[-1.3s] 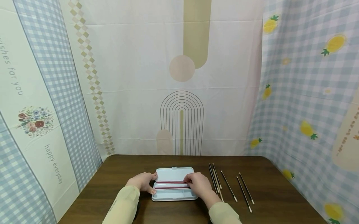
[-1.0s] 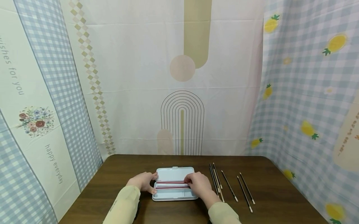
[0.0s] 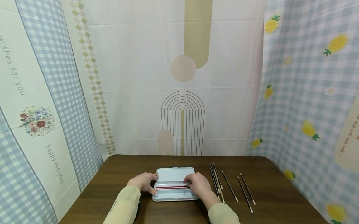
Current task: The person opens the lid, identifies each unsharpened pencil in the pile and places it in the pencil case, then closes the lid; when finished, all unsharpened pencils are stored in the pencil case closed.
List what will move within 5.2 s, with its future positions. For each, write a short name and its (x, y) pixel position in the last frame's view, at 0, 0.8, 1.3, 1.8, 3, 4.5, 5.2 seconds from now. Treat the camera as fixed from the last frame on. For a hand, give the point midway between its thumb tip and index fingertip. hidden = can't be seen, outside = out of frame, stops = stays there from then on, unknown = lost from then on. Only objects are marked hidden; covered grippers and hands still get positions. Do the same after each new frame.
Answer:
right hand: (188, 184) (189, 183) (201, 180) (214, 179) (221, 191) (224, 190) (224, 189)

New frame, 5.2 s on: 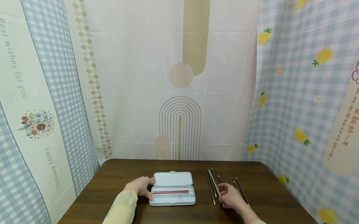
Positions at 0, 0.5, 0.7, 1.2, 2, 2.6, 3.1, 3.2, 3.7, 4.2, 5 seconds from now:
yellow unsharpened pencil: (215, 186) (214, 182) (213, 182) (209, 178) (191, 184) (188, 186) (187, 188) (186, 188) (184, 189) (182, 189) (176, 189)
right hand: (220, 193) (218, 193) (218, 192) (215, 187) (202, 189) (201, 191) (199, 190) (198, 190) (196, 190) (195, 189) (190, 189)

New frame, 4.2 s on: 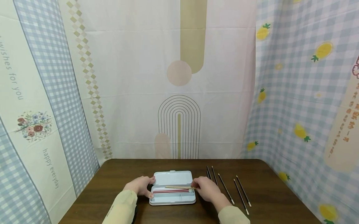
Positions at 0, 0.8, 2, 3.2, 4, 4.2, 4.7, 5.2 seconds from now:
yellow unsharpened pencil: (182, 188) (176, 188) (171, 188) stops
right hand: (195, 188) (190, 187) (184, 186) (184, 187) (185, 186) (188, 185) (195, 184) (205, 184)

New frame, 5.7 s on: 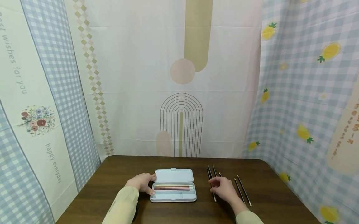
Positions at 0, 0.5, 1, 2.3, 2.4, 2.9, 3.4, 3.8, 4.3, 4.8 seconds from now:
dark unsharpened pencil: (211, 185) (211, 185) (210, 186) (206, 187) (206, 187) (205, 187) (204, 183) (202, 181) (194, 180) (184, 184)
right hand: (211, 186) (211, 190) (210, 191) (209, 191) (209, 191) (209, 192) (209, 189) (208, 187) (203, 187) (196, 186)

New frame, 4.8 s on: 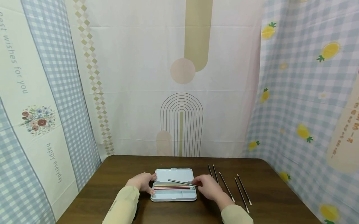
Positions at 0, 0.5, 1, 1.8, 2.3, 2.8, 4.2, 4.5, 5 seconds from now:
dark unsharpened pencil: (185, 183) (172, 186) stops
right hand: (196, 186) (186, 184) (184, 184) (184, 185) (185, 187) (189, 185) (217, 181) (216, 182) (214, 185)

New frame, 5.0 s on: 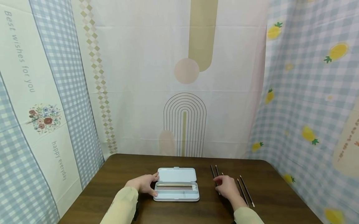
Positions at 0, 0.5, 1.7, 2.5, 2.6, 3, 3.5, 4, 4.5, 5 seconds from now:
dark unsharpened pencil: (215, 179) (215, 180) (212, 182) (212, 183) (212, 183) (210, 176) (195, 173) (179, 185) (175, 186) (174, 185)
right hand: (216, 184) (216, 186) (216, 187) (215, 186) (215, 186) (213, 182) (203, 181) (193, 185) (190, 185) (188, 184)

